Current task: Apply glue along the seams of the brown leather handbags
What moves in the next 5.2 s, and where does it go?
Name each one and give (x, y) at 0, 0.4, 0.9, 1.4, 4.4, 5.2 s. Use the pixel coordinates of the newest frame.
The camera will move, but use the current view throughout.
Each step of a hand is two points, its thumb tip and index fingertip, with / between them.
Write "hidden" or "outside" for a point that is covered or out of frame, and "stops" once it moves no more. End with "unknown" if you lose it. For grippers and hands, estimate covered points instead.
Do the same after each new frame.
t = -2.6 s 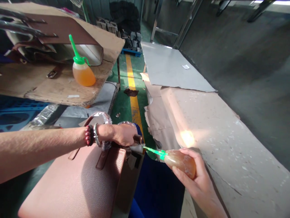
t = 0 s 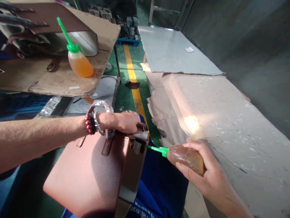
squeeze bottle of brown glue with green nozzle: (184, 159) (176, 168) (175, 171) (176, 177) (160, 169) (172, 168)
brown leather handbag with plastic-wrapped handles: (95, 170) (95, 170) (95, 169) (95, 171) hidden (115, 149)
right hand: (179, 161)/(183, 149) (172, 172)/(174, 161) (172, 174)/(173, 163) (170, 180)/(172, 170) (156, 169)/(159, 163) (171, 169)/(172, 162)

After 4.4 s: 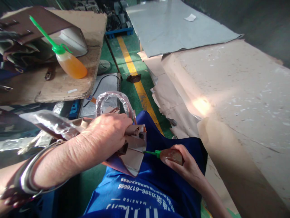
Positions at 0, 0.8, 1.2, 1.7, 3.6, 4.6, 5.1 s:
squeeze bottle of brown glue with green nozzle: (171, 157) (183, 155) (173, 155) (170, 151) (177, 161) (185, 159) (179, 156)
brown leather handbag with plastic-wrapped handles: hidden (119, 143) (116, 151) (116, 151) (104, 153) (126, 146) (126, 147)
right hand: (167, 158)/(170, 152) (182, 156)/(183, 149) (169, 156)/(173, 149) (165, 153)/(170, 146) (175, 163)/(176, 155) (183, 159)/(187, 153) (175, 156)/(179, 153)

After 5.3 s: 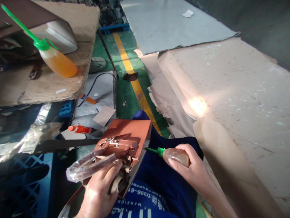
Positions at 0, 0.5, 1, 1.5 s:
squeeze bottle of brown glue with green nozzle: (174, 157) (173, 163) (170, 181) (172, 183)
left hand: (110, 179)/(120, 163) (111, 178)/(121, 162) (111, 176)/(121, 161) (113, 168)/(122, 157)
right hand: (171, 159)/(175, 153) (169, 166)/(172, 159) (164, 183)/(168, 172) (165, 190)/(169, 178)

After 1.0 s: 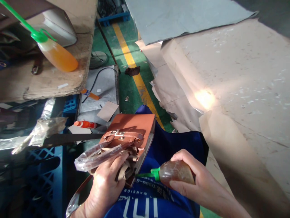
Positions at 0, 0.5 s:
left hand: (116, 168)/(126, 154) (118, 161)/(126, 151)
right hand: (168, 176)/(172, 165) (170, 183)/(174, 172)

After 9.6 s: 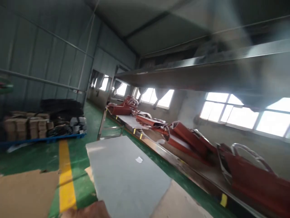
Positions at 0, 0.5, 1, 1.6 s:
reddish-brown leather handbag: (190, 134) (183, 134) (180, 135) (177, 134)
reddish-brown leather handbag: (186, 149) (186, 149) (190, 146) (201, 149)

